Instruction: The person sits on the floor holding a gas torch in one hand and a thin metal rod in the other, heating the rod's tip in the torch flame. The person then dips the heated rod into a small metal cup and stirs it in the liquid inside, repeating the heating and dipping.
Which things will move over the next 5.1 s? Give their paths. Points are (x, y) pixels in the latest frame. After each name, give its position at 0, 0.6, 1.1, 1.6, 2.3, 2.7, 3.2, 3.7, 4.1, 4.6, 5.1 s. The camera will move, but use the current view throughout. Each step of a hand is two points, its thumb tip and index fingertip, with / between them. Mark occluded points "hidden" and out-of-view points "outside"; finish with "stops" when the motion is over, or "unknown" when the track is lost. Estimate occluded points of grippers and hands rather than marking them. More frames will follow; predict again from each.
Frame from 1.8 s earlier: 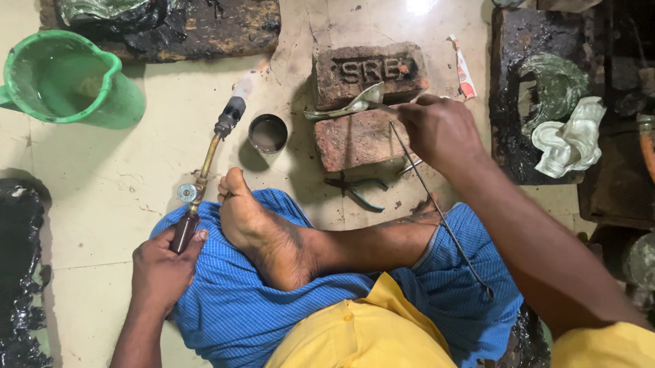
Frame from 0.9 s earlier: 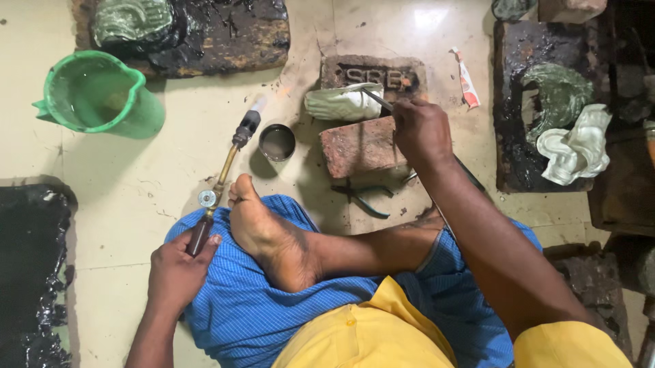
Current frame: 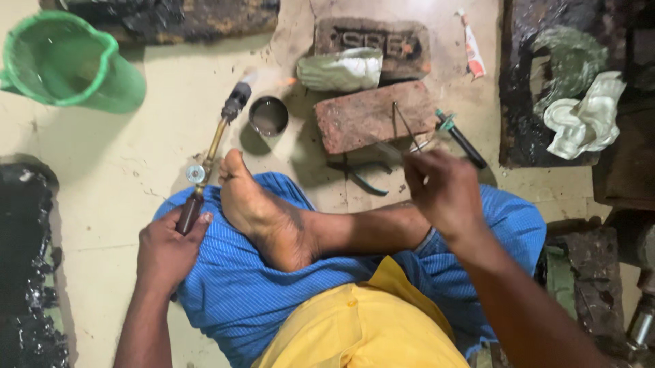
brass gas torch: (208, 164) (206, 167) (207, 167) (209, 165) (209, 166) (209, 166) (210, 167) (206, 166) (197, 162) (331, 167) (329, 172)
long metal tweezers: (399, 156) (379, 166) (382, 169) (382, 168) (382, 172) (373, 168) (473, 133) (359, 139) (291, 132) (400, 182) (411, 192)
left hand: (209, 216)/(201, 219) (208, 218)/(199, 221) (209, 218)/(201, 224) (209, 217)/(201, 223) (206, 220)/(198, 218) (205, 221)/(197, 219) (204, 221)/(195, 214) (203, 219)/(196, 218) (200, 216)/(197, 217) (300, 222)/(287, 202) (302, 176)/(275, 147)
right hand: (409, 161)/(408, 156) (387, 182)/(391, 175) (390, 186)/(394, 178) (392, 186)/(395, 178) (394, 190)/(397, 184) (386, 184)/(389, 177) (478, 156)/(482, 150) (375, 153)/(374, 143) (310, 150)/(308, 140) (414, 207)/(422, 200) (426, 220)/(434, 212)

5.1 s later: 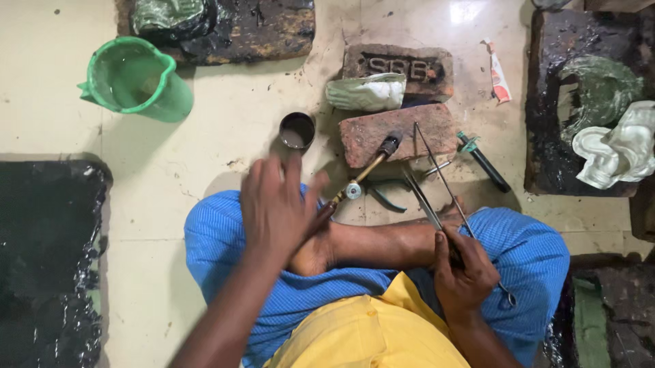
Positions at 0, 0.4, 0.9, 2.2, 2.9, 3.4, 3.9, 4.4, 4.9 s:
long metal tweezers: (427, 206) (428, 206) (448, 196) (357, 79) (401, 55) (405, 60) (400, 40) (381, 72) (400, 59)
silver foot-shaped metal piece: (366, 92) (366, 92) (366, 92) (362, 97) (364, 93) (364, 93) (364, 93) (365, 93) (385, 87)
left hand: (322, 183)/(299, 155) (315, 151)/(296, 97) (313, 155)/(276, 98) (357, 171)/(336, 160) (337, 140)/(329, 142) (329, 126)/(326, 144) (336, 136)/(331, 141) (340, 145)/(332, 145) (354, 153)/(334, 152)
right hand: (441, 235)/(449, 227) (440, 235)/(449, 227) (458, 227)/(469, 213) (363, 51)/(380, 69) (422, 39)/(409, 53) (428, 39)/(417, 58) outside/(411, 23) (390, 38)/(396, 58) (407, 17)/(415, 36)

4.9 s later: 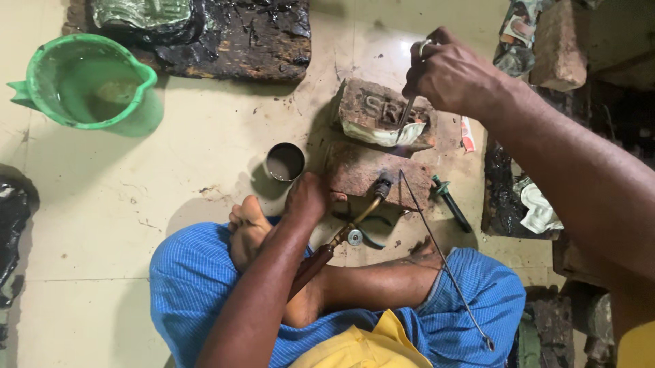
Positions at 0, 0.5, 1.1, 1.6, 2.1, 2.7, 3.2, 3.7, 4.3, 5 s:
long metal tweezers: (406, 114) (396, 106) (392, 96) (540, 72) (566, 273) (475, 301) (422, 333) outside outside outside
small metal cup: (285, 163) (285, 163) (285, 163) (285, 163) (288, 162) (324, 191) (339, 294) (351, 313) (346, 327) (344, 326)
silver foot-shaped metal piece: (383, 133) (376, 131) (372, 125) (377, 130) stops
plain red brick: (379, 175) (387, 176) (388, 171) (394, 177) stops
left hand: (351, 196)/(327, 191) (359, 205)/(329, 198) (365, 191)/(335, 189) (361, 196)/(328, 180) (309, 184)/(272, 140) (338, 225)/(321, 158) (352, 329)/(342, 259) (367, 349)/(353, 282) (360, 355)/(342, 301) (358, 357)/(339, 303)
right hand: (421, 80)/(422, 96) (399, 73)/(403, 84) (402, 63)/(401, 74) (592, 105)/(600, 87) (581, 305)/(580, 294) (503, 332)/(504, 315) (452, 367)/(448, 342) outside/(425, 363) outside outside/(439, 366)

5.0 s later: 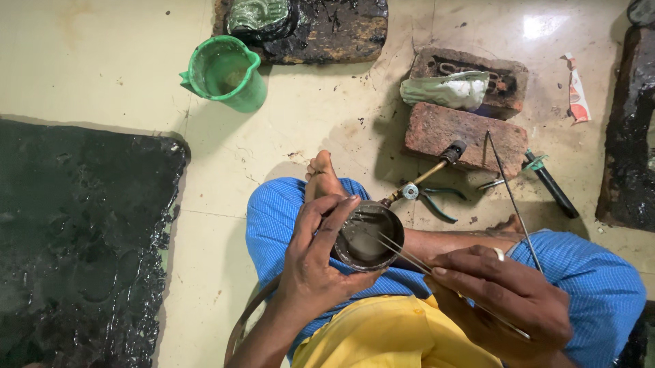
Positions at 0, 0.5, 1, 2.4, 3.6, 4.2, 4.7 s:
long metal tweezers: (430, 272) (436, 276) (456, 263) (390, 286) (408, 279) (394, 289) (408, 283)
small metal cup: (368, 236) (363, 237) (357, 229) (321, 250) (321, 242) (330, 242) (333, 239)
left hand: (380, 266)/(354, 199) (375, 267)/(347, 202) (375, 260)/(341, 196) (275, 249)/(332, 211) (272, 249)/(327, 199) (285, 241)/(333, 199) (289, 244)/(333, 198)
right hand: (429, 278)/(443, 264) (423, 283)/(432, 269) (455, 269)/(464, 247) (409, 307)/(389, 277) (418, 296)/(414, 273) (409, 304)/(406, 285) (427, 304)/(408, 285)

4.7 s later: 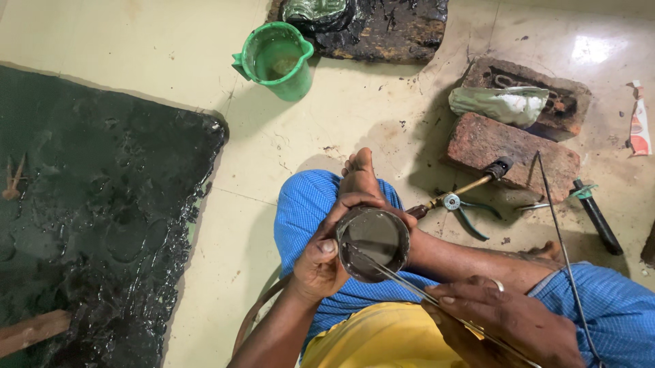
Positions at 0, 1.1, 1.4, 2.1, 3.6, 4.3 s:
long metal tweezers: (435, 301) (615, 133) (552, 109) (543, 107) (520, 226) (482, 276)
small metal cup: (372, 244) (304, 200) (301, 194) (297, 194) (313, 206) (337, 222)
silver foot-shaped metal piece: (499, 104) (499, 104) (495, 93) (487, 94) (485, 106) (485, 106)
left hand: (331, 243)/(376, 202) (275, 196)/(314, 177) (272, 190)/(312, 173) (270, 189)/(310, 172) (278, 202)/(323, 177) (303, 203)/(343, 191)
right hand: (453, 325)/(436, 303) (611, 134)/(619, 129) (552, 109)/(556, 103) (542, 106)/(549, 100) (513, 226)/(527, 214) (479, 297)/(493, 279)

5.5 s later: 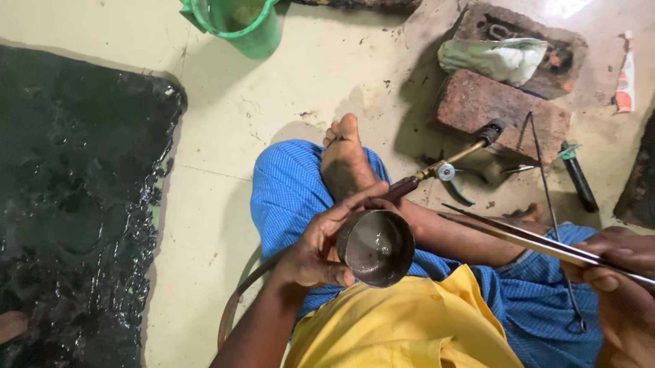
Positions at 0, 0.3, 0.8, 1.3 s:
long metal tweezers: (548, 246) (542, 268) (465, 284) (454, 282)
small metal cup: (376, 247) (376, 230) (371, 207) (366, 216)
left hand: (349, 278)/(382, 192) (359, 275)/(367, 183) (391, 244)/(354, 171) (390, 253)/(353, 167)
right hand: (596, 266)/(594, 258) (592, 278)/(579, 263) (501, 330)/(490, 288) (466, 313)/(466, 276)

